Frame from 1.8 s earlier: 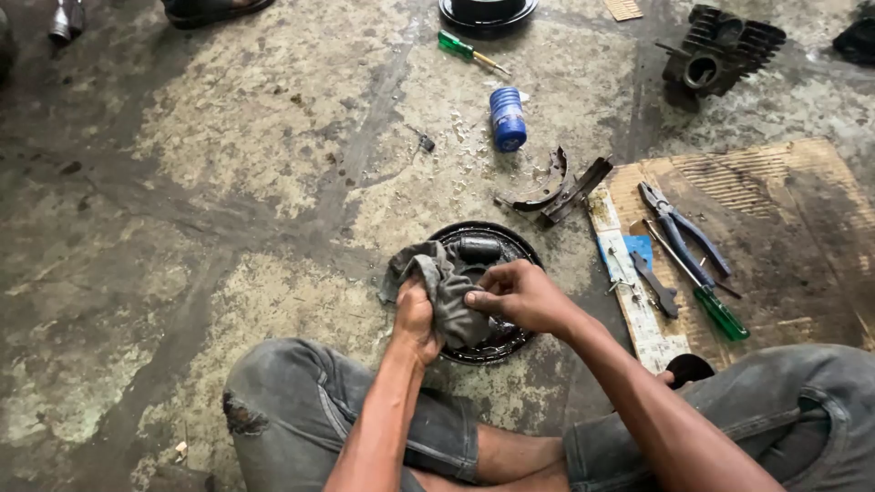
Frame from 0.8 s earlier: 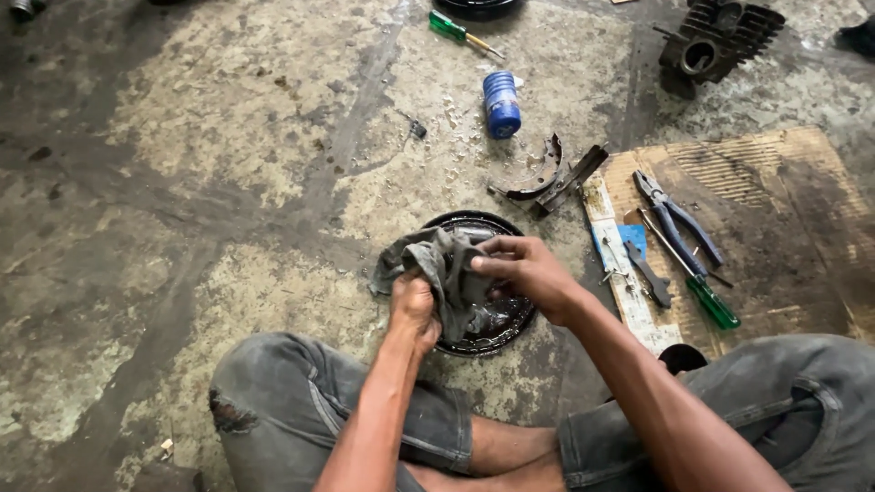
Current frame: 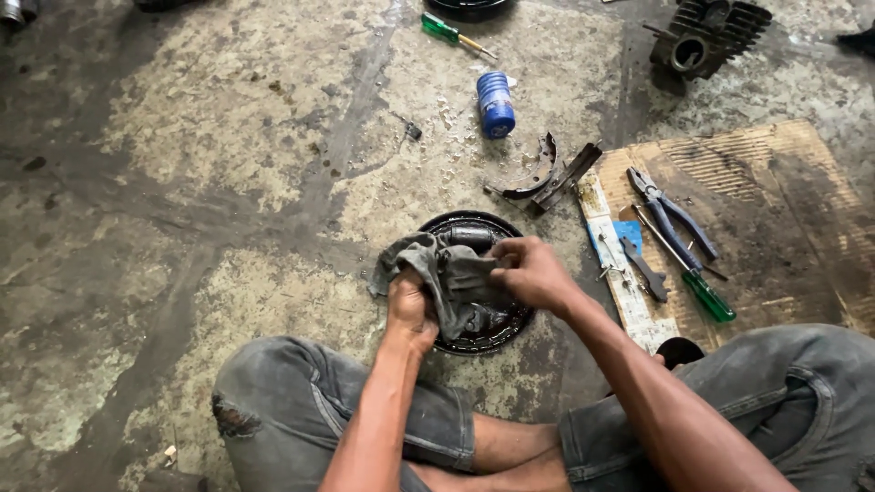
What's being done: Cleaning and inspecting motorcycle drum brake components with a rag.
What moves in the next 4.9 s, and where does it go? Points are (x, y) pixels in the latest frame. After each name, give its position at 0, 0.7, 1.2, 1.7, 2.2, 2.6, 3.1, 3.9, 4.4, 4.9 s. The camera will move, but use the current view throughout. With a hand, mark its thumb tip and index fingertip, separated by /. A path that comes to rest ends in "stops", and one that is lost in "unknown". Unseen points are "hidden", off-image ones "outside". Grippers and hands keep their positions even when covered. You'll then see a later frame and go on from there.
left hand: (429, 261)/(433, 255) (450, 270)/(450, 261) (464, 277)/(460, 266) (462, 286)/(460, 273) (447, 288)/(449, 261) (442, 278)/(441, 258) (427, 269)/(427, 241) (465, 281)/(468, 270) (479, 285)/(477, 274) (475, 273)/(480, 277)
right hand: (499, 278)/(486, 268) (494, 261)/(489, 234) (484, 273)/(471, 263) (477, 273)/(472, 276) (505, 243)/(498, 232) (506, 252)/(502, 247) (514, 253)/(517, 252) (496, 260)/(484, 257) (495, 266)/(480, 260) (497, 265)/(482, 243)

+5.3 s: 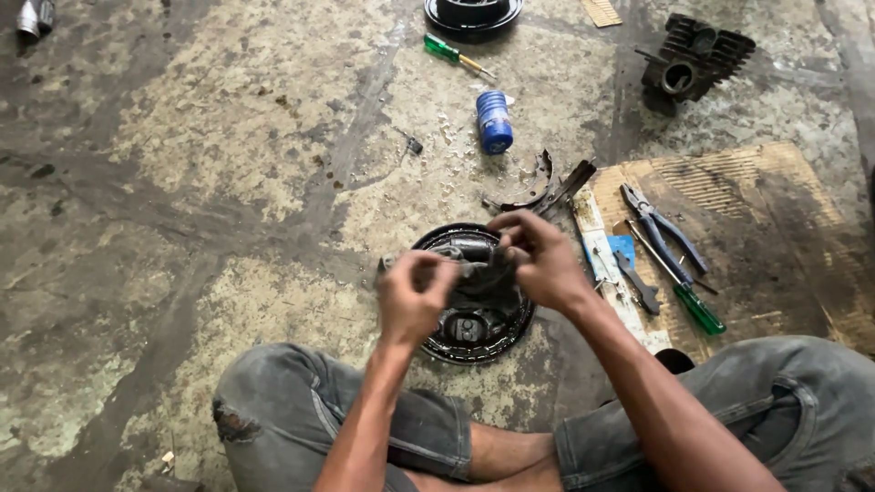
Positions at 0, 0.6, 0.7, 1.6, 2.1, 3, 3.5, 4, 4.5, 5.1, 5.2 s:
grey rag: (472, 279) (423, 264) (421, 265) (582, 202) (489, 271) (496, 275) (449, 277) (416, 286) (404, 284) (409, 277) (402, 266)
small metal clip: hidden (471, 271) (474, 272) (449, 265) (432, 260) hidden hidden hidden hidden hidden hidden
thin metal wire spring: (492, 204) (492, 204) (492, 204) (492, 204) (492, 204) (492, 204) (492, 204) (492, 204) (492, 204) (519, 202) (523, 201)
left hand: (429, 270)/(420, 270) (479, 281)/(474, 272) (482, 283)/(480, 273) (431, 285)/(427, 276) (437, 272)/(431, 258) (473, 285)/(466, 282) (387, 247)/(401, 247) (398, 241)/(415, 260) (409, 248)/(424, 260) (423, 278)/(432, 278) (425, 280)/(434, 278)
right hand: (515, 255)/(492, 232) (482, 276)/(472, 261) (477, 273)/(470, 259) (827, 95)/(851, 80) (498, 239)/(496, 227) (486, 262)/(473, 251) (633, 260)/(647, 264) (567, 233)/(568, 226) (523, 225)/(521, 229) (534, 210)/(532, 215) (534, 205)/(531, 211)

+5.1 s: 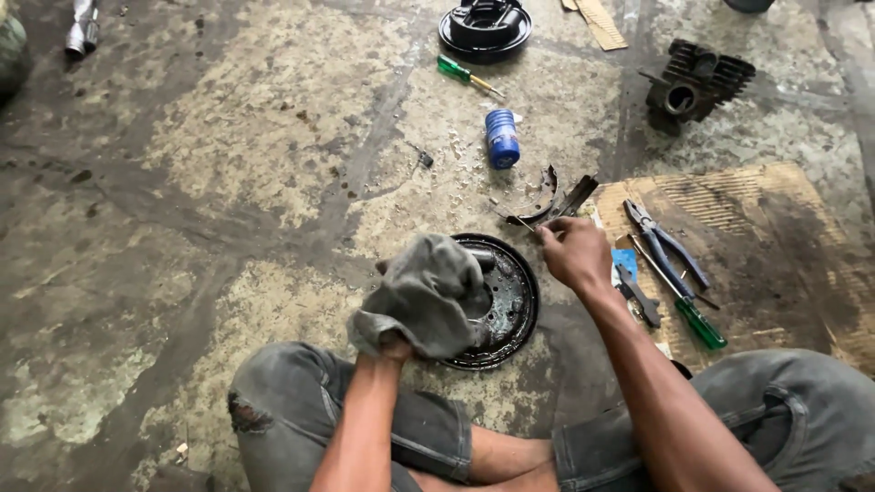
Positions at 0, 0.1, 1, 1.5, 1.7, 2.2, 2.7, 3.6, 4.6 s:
grey rag: (421, 294) (415, 283) (442, 301) (437, 296) (441, 298) (449, 309) (446, 305) (438, 307) (429, 307)
thin metal wire spring: (525, 224) (528, 224) (480, 268) (456, 290) (446, 255) (451, 270) (455, 254) (524, 276) (454, 287)
left hand: (435, 295)/(443, 295) (437, 297)/(446, 296) (446, 316)/(450, 316) (442, 319)/(444, 316) (444, 312)/(445, 308) (445, 308)/(444, 304) (420, 356)/(419, 352) (443, 287)/(449, 286) (407, 289)/(412, 284)
right hand: (542, 231)/(540, 236) (542, 227)/(539, 232) (467, 304)/(467, 308) (465, 307)/(461, 310) (474, 314)/(472, 302) (477, 314)/(485, 328) (474, 312)/(472, 312) (504, 270)/(493, 273) (472, 306)/(468, 310)

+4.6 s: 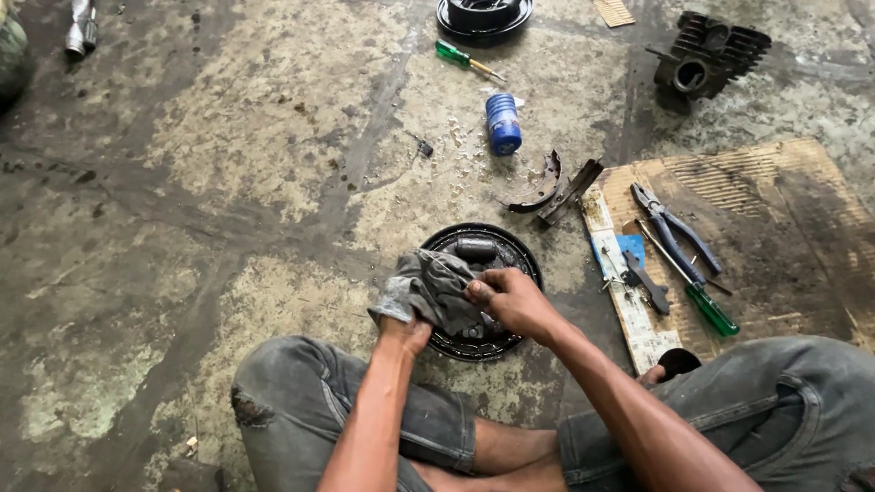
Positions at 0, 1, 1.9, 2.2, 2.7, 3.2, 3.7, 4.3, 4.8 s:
grey rag: (429, 290) (448, 297) (441, 298) (433, 298) (443, 301) stops
thin metal wire spring: (444, 265) (464, 247) (434, 253) (460, 300) (473, 268) (481, 263) (488, 258) (480, 272) hidden
left hand: (407, 272)/(412, 267) (465, 291)/(471, 292) (445, 276)/(456, 277) (451, 282)/(457, 283) (439, 294)/(452, 294) (447, 280)/(451, 287) (436, 271)/(452, 266) (440, 278)/(451, 277) (417, 259)/(433, 260)
right hand: (470, 287)/(467, 291) (482, 285)/(489, 272) (481, 292)/(479, 284) (469, 309)/(471, 305) (494, 272)/(496, 268) (502, 265)/(493, 267) (508, 250)/(505, 253) (496, 264)/(495, 263) (494, 275)/(488, 275)

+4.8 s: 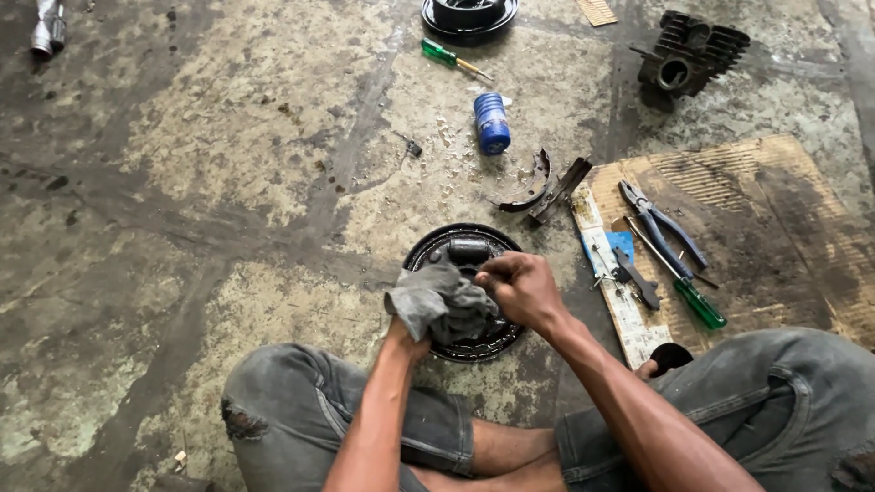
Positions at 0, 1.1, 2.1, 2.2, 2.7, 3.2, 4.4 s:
grey rag: (437, 301) (390, 278) (392, 276) (394, 273) (410, 263) (426, 287) (437, 299)
small black coil spring: (413, 148) (413, 148) (397, 141) (404, 139) (421, 197) hidden hidden
left hand: (406, 262)/(423, 263) (367, 269)/(399, 252) (350, 300)/(404, 254) (352, 303)/(402, 250) (410, 279)/(426, 272) (444, 280)/(453, 281) (427, 286)/(447, 281)
right hand: (484, 277)/(479, 276) (516, 213)/(521, 209) (405, 155)/(423, 146) (413, 154)/(425, 151) (440, 207)/(445, 202) (463, 301)/(464, 270) (484, 280)/(474, 275)

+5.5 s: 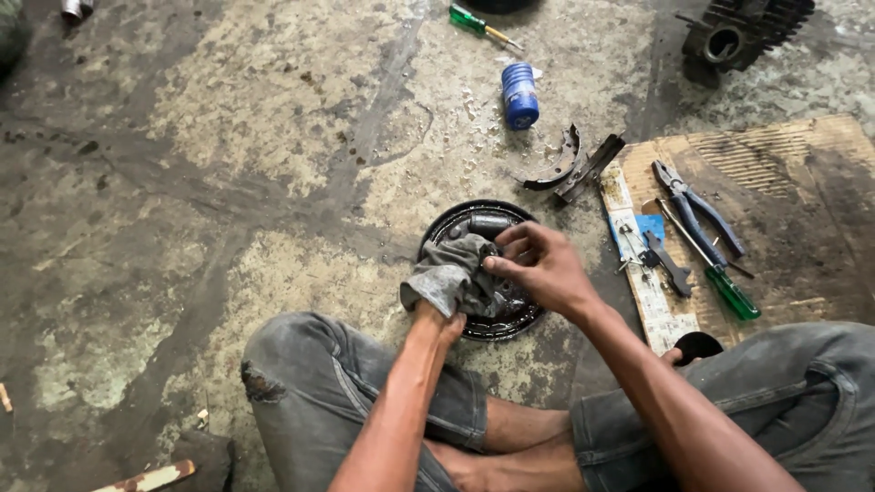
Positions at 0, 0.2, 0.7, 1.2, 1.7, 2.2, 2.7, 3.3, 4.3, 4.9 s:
grey rag: (451, 276) (452, 271) (450, 258) (447, 260) (450, 264) (454, 265) (445, 272) (454, 277) (501, 270) (496, 292)
small black coil spring: (489, 251) (488, 255) (485, 265) (476, 267) (468, 269) (507, 239) (492, 251) (498, 259) (511, 252) (492, 257)
left hand: (455, 259)/(457, 257) (453, 257)/(458, 258) (440, 248)/(469, 242) (425, 239)/(458, 224) (444, 246)/(460, 236) (450, 261)/(458, 254) (464, 269)/(469, 265) (478, 291)/(462, 270) (469, 280)/(466, 274) (497, 273)/(490, 263)
right hand: (488, 263)/(499, 244) (503, 252)/(501, 244) (488, 271)/(488, 252) (496, 291)/(500, 270) (505, 265)/(495, 256) (516, 251)/(514, 247) (508, 255)/(506, 251) (514, 264)/(505, 259) (519, 249)/(511, 249) (496, 262)/(491, 261)

